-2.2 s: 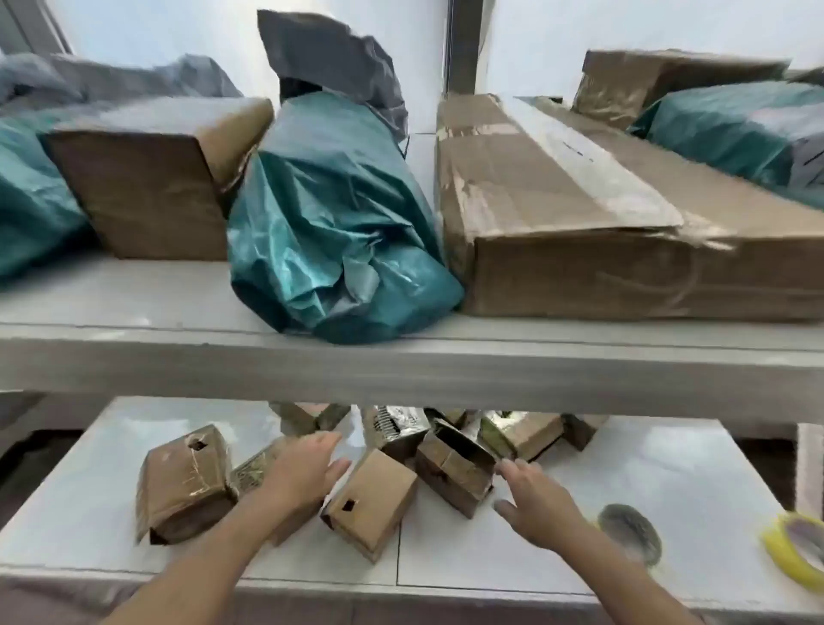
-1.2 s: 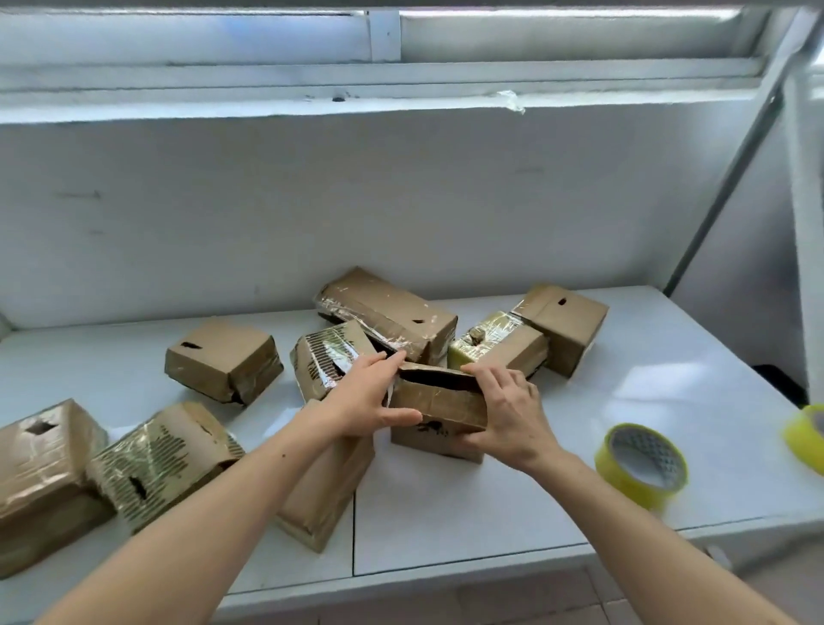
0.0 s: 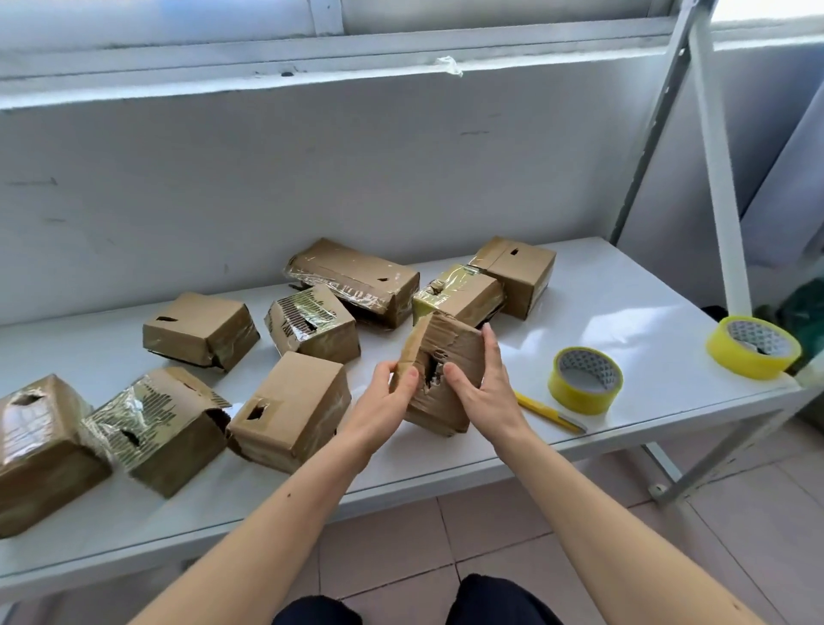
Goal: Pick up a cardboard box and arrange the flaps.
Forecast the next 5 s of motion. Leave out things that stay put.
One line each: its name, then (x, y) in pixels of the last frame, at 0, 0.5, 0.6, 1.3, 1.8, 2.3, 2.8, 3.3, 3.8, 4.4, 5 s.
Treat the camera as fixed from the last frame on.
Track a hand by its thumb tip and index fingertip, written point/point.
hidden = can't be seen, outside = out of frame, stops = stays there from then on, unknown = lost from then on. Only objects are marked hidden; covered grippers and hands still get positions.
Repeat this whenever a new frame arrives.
small torn cardboard box: (442, 374) (434, 372) (435, 372) (429, 373) (427, 372) (422, 376) (424, 373) (427, 380) (431, 390) (437, 373) (437, 385)
yellow tape roll: (586, 380) (586, 380) (586, 380) (586, 380) (586, 380) (586, 380) (586, 380) (586, 380) (586, 380) (584, 377) (541, 337)
left hand: (413, 366)/(412, 371) (410, 372)/(413, 373) (410, 373)/(420, 374) (417, 386)/(403, 373) (419, 379)/(416, 368) (414, 382)/(407, 367) (413, 370)/(392, 351) (408, 364)/(405, 358) (427, 387)/(428, 371) (442, 361)/(394, 346) (462, 336)/(445, 321)
right hand: (444, 365)/(483, 323) (435, 357)/(468, 326) (436, 357)/(468, 326) (440, 353)/(469, 330) (431, 359)/(467, 332) (438, 356)/(464, 330) (437, 356)/(460, 330) (438, 360)/(473, 330) (442, 373)/(471, 342) (542, 392)/(558, 377) (543, 327)/(540, 329)

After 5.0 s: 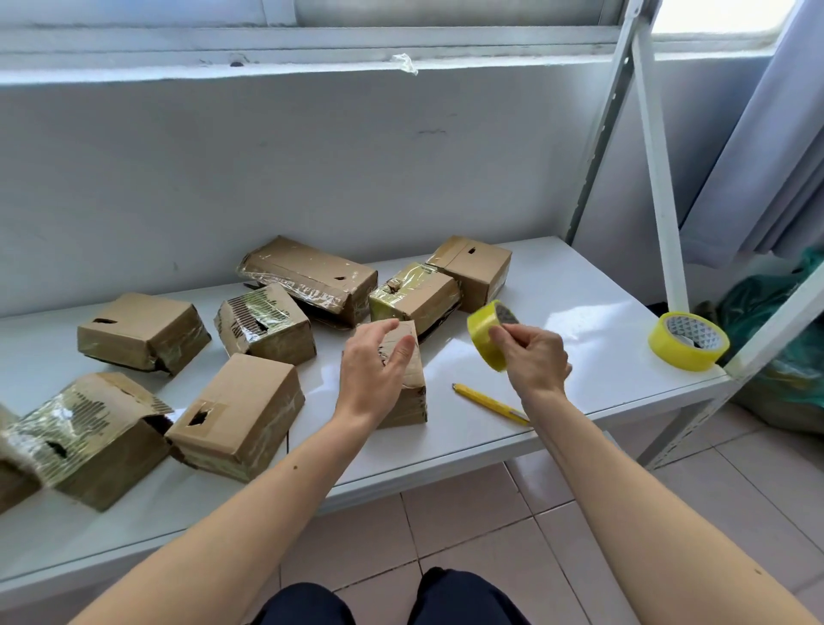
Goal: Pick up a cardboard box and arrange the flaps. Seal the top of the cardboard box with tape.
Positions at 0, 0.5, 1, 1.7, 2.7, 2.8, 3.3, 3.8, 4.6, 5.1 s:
yellow tape roll: (493, 334) (421, 335) (376, 339) (349, 336) (345, 332) (342, 332) (356, 355) (364, 349) (353, 343) (345, 338)
left hand: (411, 335)/(396, 320) (428, 354)/(429, 325) (388, 359)/(393, 323) (366, 382)/(355, 328) (367, 373)/(353, 312) (369, 374)/(355, 312) (371, 369)/(363, 324) (364, 371)/(369, 321) stops
right hand: (492, 324)/(490, 327) (443, 294)/(436, 313) (396, 323)/(397, 303) (368, 339)/(364, 298) (376, 327)/(375, 305) (378, 329)/(377, 309) (388, 331)/(399, 338) (376, 339)/(373, 314) (380, 337)/(379, 328) (376, 341)/(376, 319)

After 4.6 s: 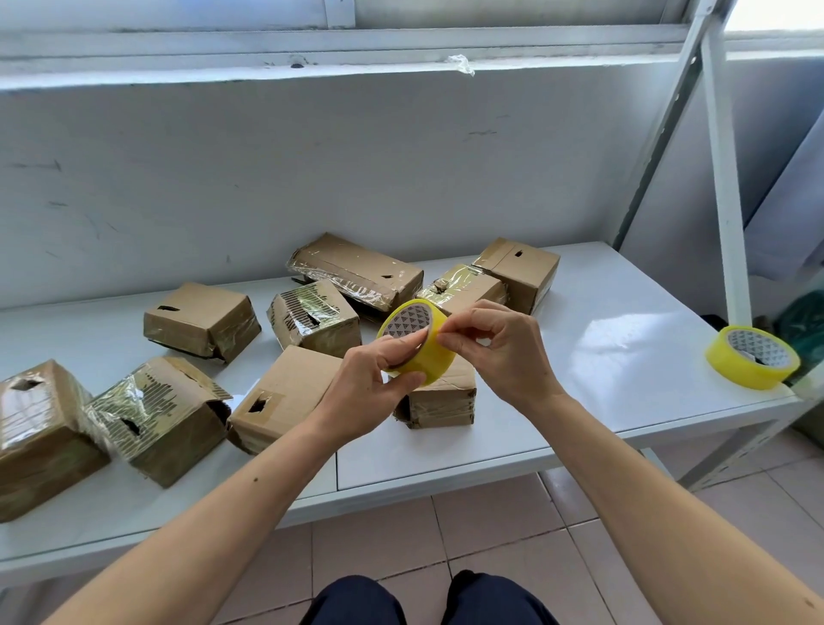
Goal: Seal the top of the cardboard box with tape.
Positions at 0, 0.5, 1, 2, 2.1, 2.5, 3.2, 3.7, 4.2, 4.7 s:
right hand: (439, 337)/(439, 328) (437, 341)/(438, 319) (435, 334)/(439, 316) (437, 337)/(441, 323) (436, 337)/(440, 327) (440, 323)/(438, 316) (458, 321)/(460, 319) (445, 308)/(445, 313) (442, 320)/(441, 319) (444, 319)/(450, 323)

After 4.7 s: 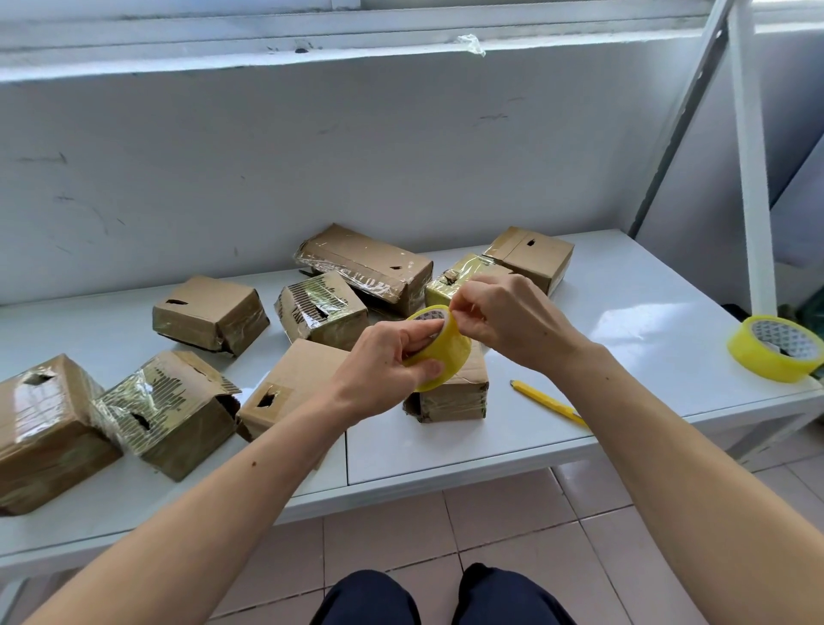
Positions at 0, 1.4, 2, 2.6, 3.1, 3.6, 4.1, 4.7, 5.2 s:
yellow tape roll: (435, 347) (429, 338) (424, 342) (433, 342) (432, 344) (427, 423) (443, 447) (462, 452) (454, 440)
left hand: (436, 366)/(446, 315) (433, 369)/(439, 309) (431, 370)/(437, 317) (433, 357)/(435, 307) (442, 342)/(435, 299) (447, 394)/(445, 374) (449, 423)/(443, 400) (464, 386)/(470, 412) (455, 376)/(457, 398)
right hand: (455, 311)/(462, 315) (452, 325)/(453, 311) (451, 320)/(447, 316) (455, 314)/(453, 302) (455, 300)/(454, 304) (452, 315)/(453, 324) (448, 326)/(445, 326) (429, 284)/(430, 290) (419, 292)/(421, 298)

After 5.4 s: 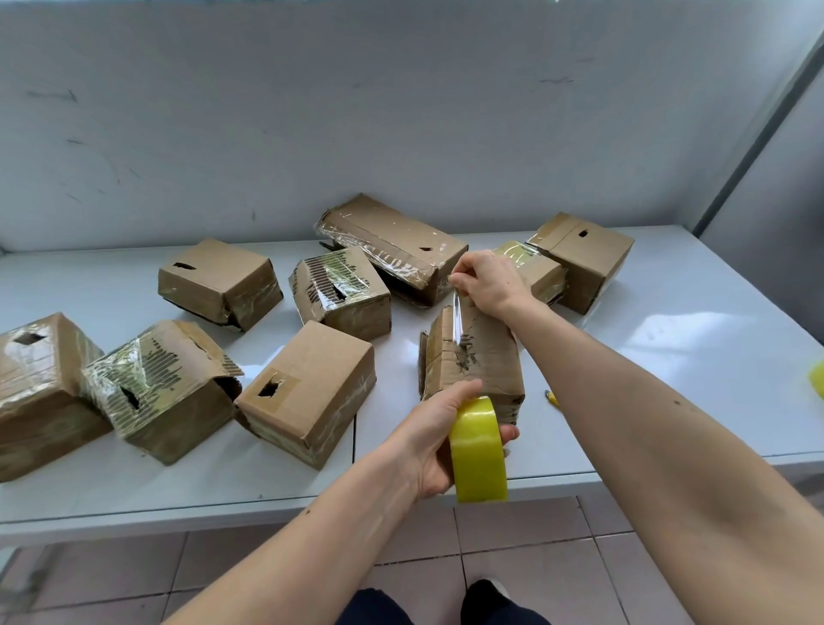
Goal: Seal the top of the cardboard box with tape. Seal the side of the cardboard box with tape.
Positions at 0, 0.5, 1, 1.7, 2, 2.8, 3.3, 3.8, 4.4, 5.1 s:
yellow tape roll: (478, 448) (476, 452) (474, 454) (473, 449) (472, 447) (474, 470) (482, 462) (433, 452) (455, 453) (448, 457)
yellow utility knife: (552, 399) (552, 399) (552, 399) (552, 399) (552, 399) (552, 399) (552, 399) (552, 399) (552, 399) (575, 379)
left hand: (492, 386)/(487, 406) (493, 401)/(483, 416) (494, 397)/(495, 419) (493, 390)/(499, 414) (494, 392)/(499, 415) (494, 420)/(499, 430) (496, 413)/(487, 401) (464, 408)/(457, 411) (472, 406)/(457, 395) (466, 422)/(453, 405)
right hand: (451, 274)/(452, 281) (452, 284)/(454, 287) (461, 272)/(468, 266) (439, 291)/(451, 314) (441, 298)/(450, 322) (499, 345)/(479, 338) (465, 377)/(474, 329) (467, 369)/(465, 334) (539, 337)/(541, 326) (581, 372)/(573, 385)

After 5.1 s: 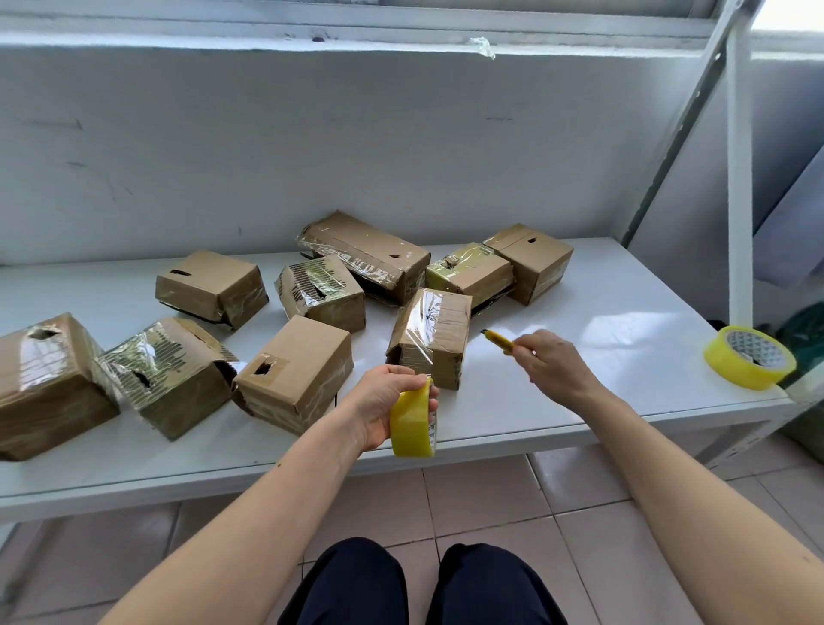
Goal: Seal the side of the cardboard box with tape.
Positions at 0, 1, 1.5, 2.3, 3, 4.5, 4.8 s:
yellow tape roll: (413, 417) (413, 416) (406, 415) (395, 433) (389, 419) (386, 409) (397, 395)
yellow utility knife: (505, 343) (440, 364) (449, 340) (411, 333) (393, 306) (492, 350) hidden
left hand: (427, 387)/(417, 377) (429, 386)/(421, 375) (425, 386)/(416, 376) (413, 398)/(411, 397) (406, 385)/(399, 375) (401, 375)/(392, 366) (411, 360)/(403, 347)
right hand: (519, 348)/(514, 359) (463, 360)/(462, 370) (460, 337)/(463, 331) (398, 356)/(429, 343) (406, 314)/(400, 291) (403, 312)/(415, 293) (391, 322)/(405, 350)

